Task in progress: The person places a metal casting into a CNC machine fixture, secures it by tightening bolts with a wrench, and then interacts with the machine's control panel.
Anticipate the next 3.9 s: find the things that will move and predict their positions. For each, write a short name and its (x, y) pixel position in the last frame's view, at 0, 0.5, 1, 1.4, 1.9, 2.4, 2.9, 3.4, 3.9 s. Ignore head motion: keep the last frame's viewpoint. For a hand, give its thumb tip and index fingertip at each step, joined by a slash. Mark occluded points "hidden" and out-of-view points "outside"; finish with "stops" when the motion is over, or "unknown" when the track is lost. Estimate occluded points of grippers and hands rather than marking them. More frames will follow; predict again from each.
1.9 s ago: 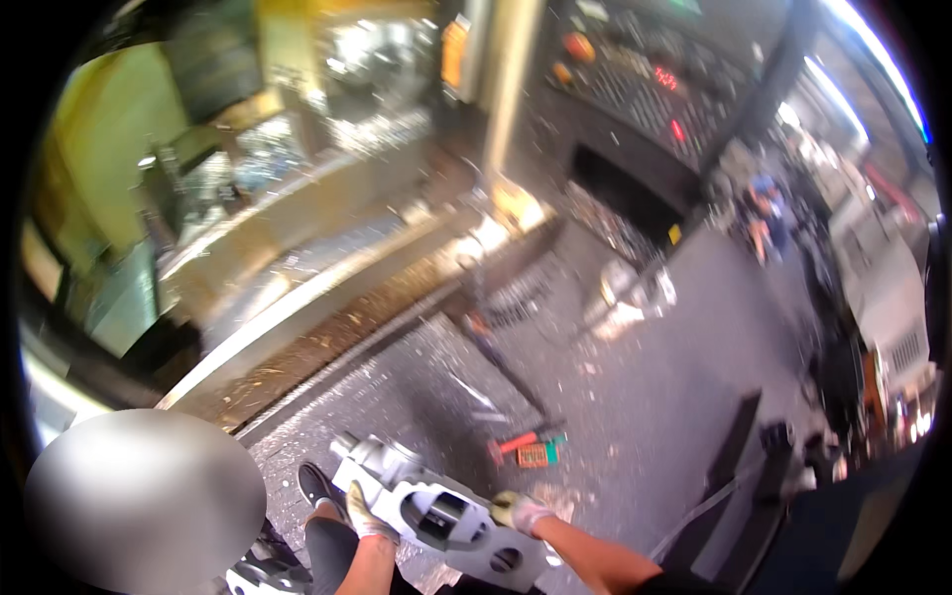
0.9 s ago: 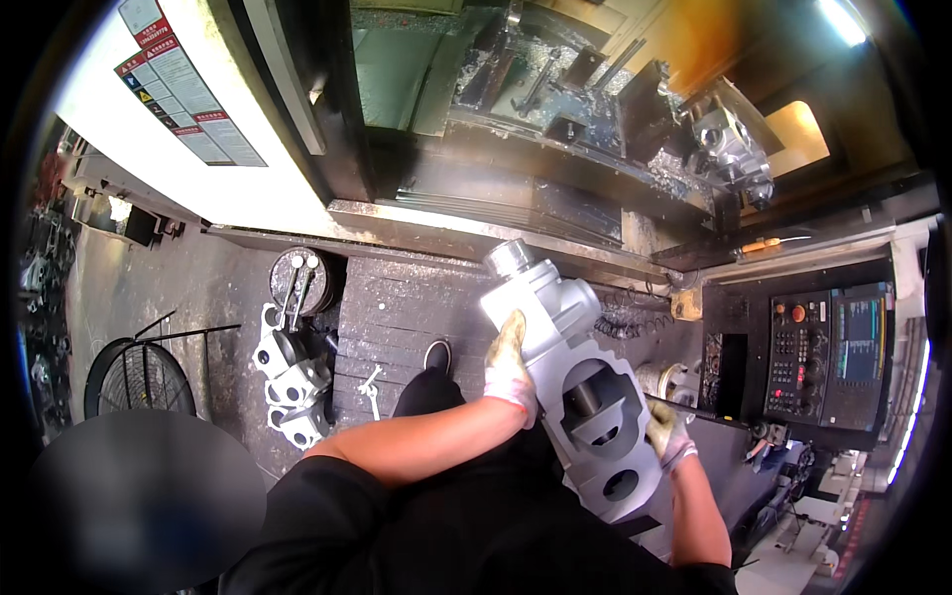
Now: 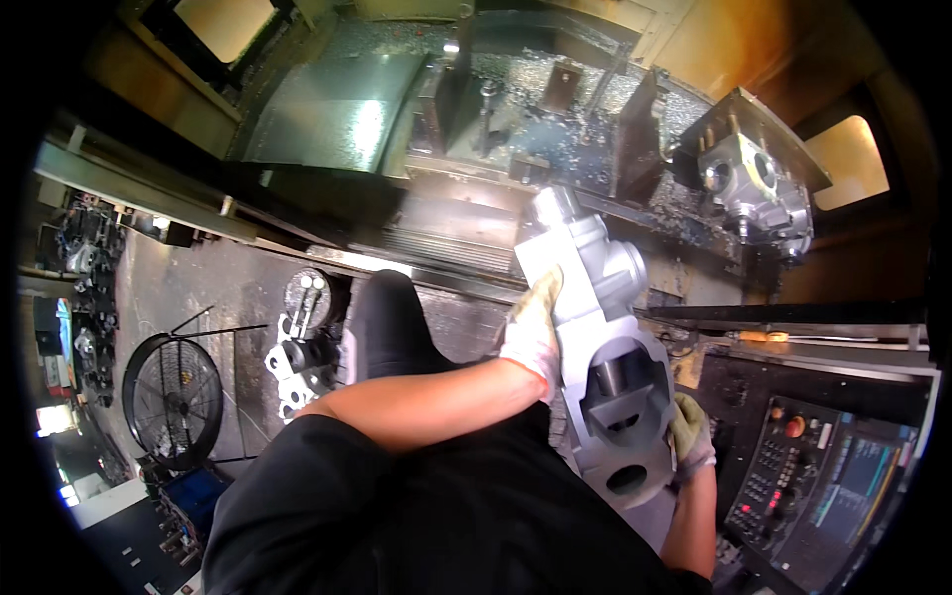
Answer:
large grey metal casting: (605, 354) (620, 230) (591, 73) (571, 46) (575, 64) (566, 67) (563, 67) (580, 59) (578, 65)
left hand: (549, 267)/(571, 271) (528, 134)/(581, 128) (480, 39)/(514, 44) (467, 31)/(497, 40) (484, 50)/(512, 64) (477, 52)/(502, 56) (456, 36)/(482, 33) (451, 19)/(458, 51) (548, 67)/(541, 47)
right hand: (667, 404)/(662, 402) (699, 277)/(695, 286) (694, 84)/(698, 93) (653, 42)/(659, 51) (638, 59)/(644, 65) (629, 61)/(635, 69) outside (642, 47)/(643, 45) (633, 59)/(628, 53)

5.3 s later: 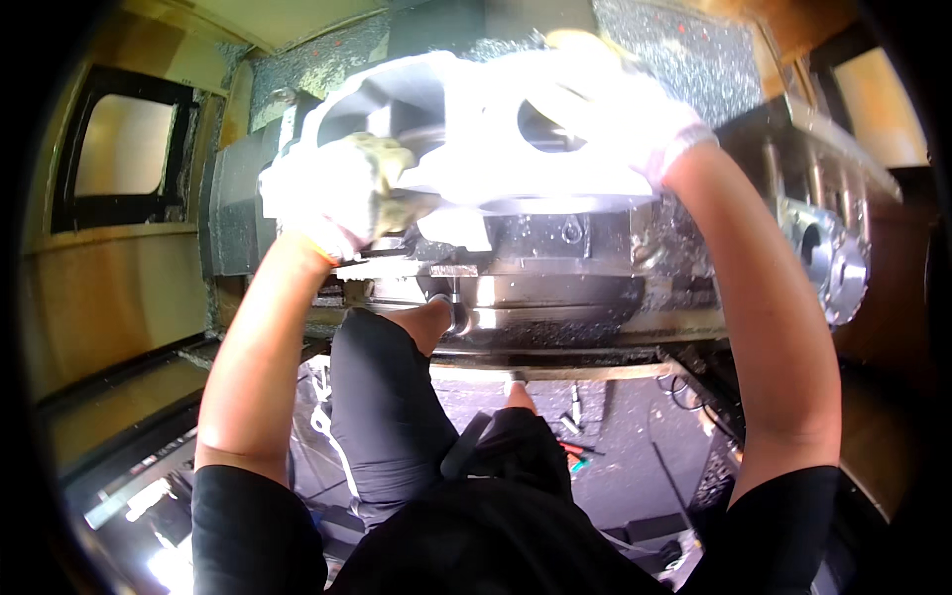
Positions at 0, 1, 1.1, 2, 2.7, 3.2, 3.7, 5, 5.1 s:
large grey metal casting: (454, 141) (486, 139) (516, 137) (508, 123) (498, 109) (554, 188) (545, 189) (505, 152) (498, 150)
left hand: (423, 200)/(401, 166) (402, 190)/(440, 190) (428, 182)/(468, 171) (401, 178)/(450, 167) (377, 150)/(412, 145) (452, 190)/(479, 193) (434, 184)/(462, 173) (415, 133)/(448, 125) (408, 137)/(446, 128)
right hand: (544, 93)/(542, 67) (552, 207)/(588, 158) (580, 206)/(605, 159) (573, 206)/(615, 170) (579, 247)/(644, 188) (543, 443)/(585, 387) (532, 399)/(559, 333) (503, 292)/(533, 255) (501, 289)/(526, 258)

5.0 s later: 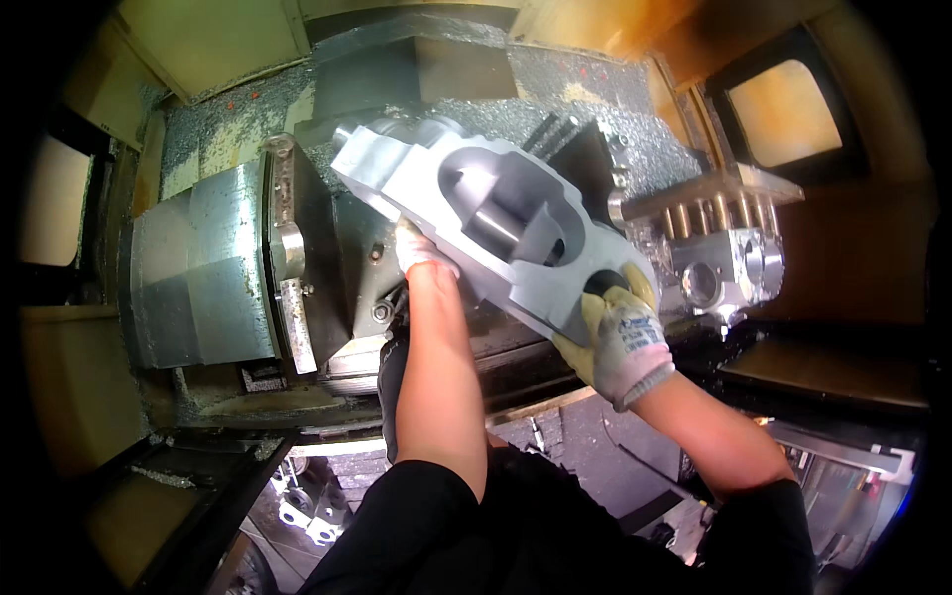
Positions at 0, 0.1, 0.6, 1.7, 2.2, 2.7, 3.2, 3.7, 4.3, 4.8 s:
large grey metal casting: (491, 216) (483, 214) (522, 241) (542, 273) stops
short steel cylindrical bar: hidden hidden hidden hidden (540, 453) (540, 453) (540, 453) (540, 453) (537, 464) (599, 413)
left hand: (402, 200)/(427, 191) (393, 204)/(423, 193) (516, 255)/(491, 209) (591, 279)/(574, 232) (599, 423)/(560, 424) (438, 510)/(423, 515) (449, 517)/(452, 518) (461, 510)/(464, 506) (510, 489)/(539, 477) (618, 309)/(580, 258)
right hand: (564, 340)/(582, 305) (557, 338)/(573, 309) (553, 348)/(577, 290) (578, 453)/(573, 461) (558, 496)/(553, 499) (517, 558)/(507, 565) (526, 485)/(528, 483) (537, 450)/(539, 447) (524, 475)/(522, 473) (605, 412)/(601, 398)

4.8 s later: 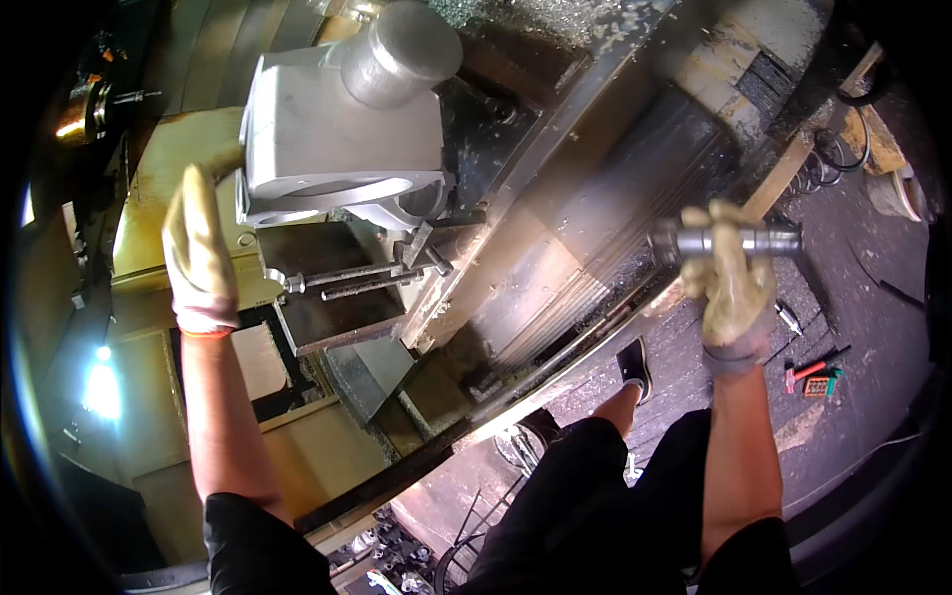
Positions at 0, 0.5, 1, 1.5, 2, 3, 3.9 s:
short steel cylindrical bar: (724, 241) (637, 55) (527, 55) (554, 60) (526, 61) (529, 54) (571, 78)
left hand: (198, 175)/(230, 156) (211, 171)/(213, 148) (214, 169)/(216, 162) (209, 194)/(194, 181) (220, 177)/(207, 173) (192, 190)/(193, 194) (205, 190)/(205, 189)
right hand: (727, 231)/(715, 208) (629, 8)/(578, 24) (485, 38)/(487, 51) (523, 31)/(537, 40) (497, 69)/(513, 69) (494, 49)/(519, 56) (510, 66)/(529, 64)

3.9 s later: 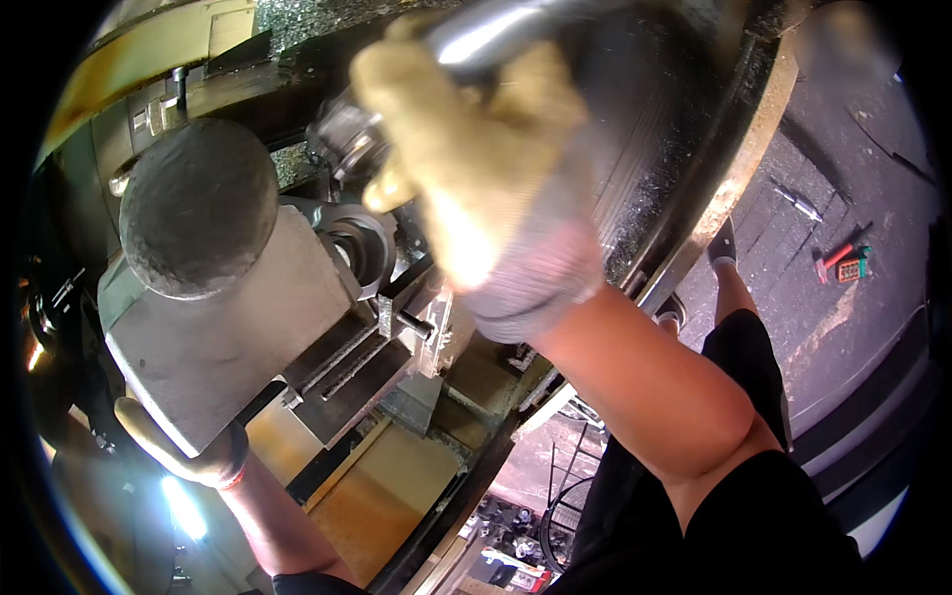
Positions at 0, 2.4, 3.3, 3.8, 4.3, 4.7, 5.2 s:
short steel cylindrical bar: (476, 42) (774, 224) hidden hidden hidden hidden hidden
left hand: (158, 393)/(158, 386) (197, 354)/(163, 333) (549, 418)/(565, 415) (521, 484)/(529, 475) outside outside (269, 475)/(288, 445)
right hand: (354, 104)/(390, 73) (774, 344)/(787, 331) (854, 238)/(859, 249) (797, 168)/(805, 179) (785, 163)/(796, 165) (721, 185)/(742, 183) (216, 281)/(326, 277)

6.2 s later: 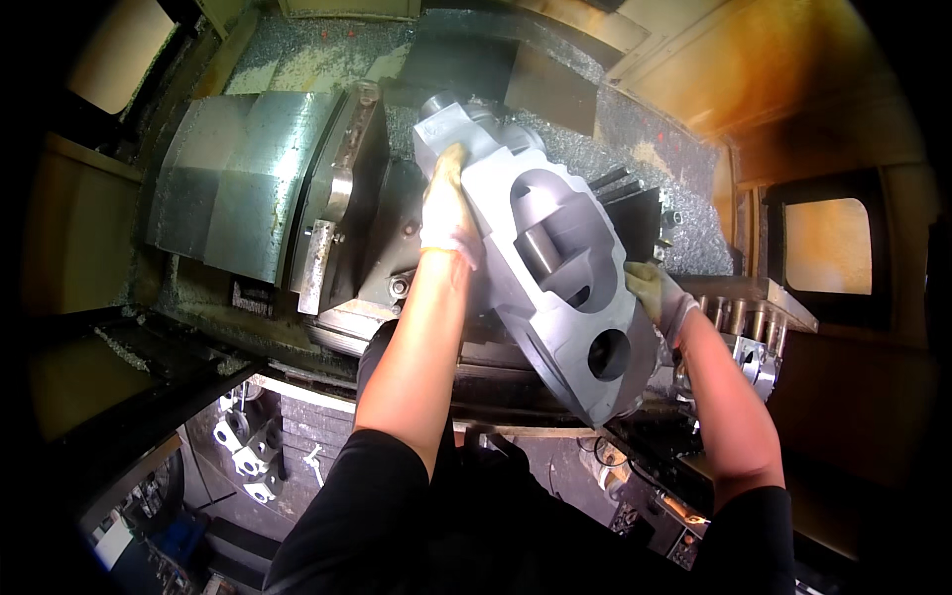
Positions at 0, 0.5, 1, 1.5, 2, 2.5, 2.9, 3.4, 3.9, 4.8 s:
large grey metal casting: (543, 260) (529, 260) (534, 259) (505, 229) (514, 240) (479, 219) (538, 227) (518, 239) (496, 212) (523, 221)
left hand: (454, 143)/(468, 140) (431, 163)/(458, 156) (382, 200)/(417, 161) (362, 228)/(393, 201) (341, 216)/(361, 188) (322, 184)/(321, 162) (422, 199)/(379, 166) (384, 178)/(386, 154) (405, 206)/(415, 191) (406, 205)/(433, 186)
right hand: (618, 287)/(608, 275) (618, 308)/(598, 290) (661, 272)/(646, 268) (625, 210)/(615, 207) (583, 204)/(583, 213) (697, 268)/(695, 258) (645, 294)/(683, 294) (644, 290)/(666, 286) (669, 250)/(662, 197) (703, 271)/(692, 222)

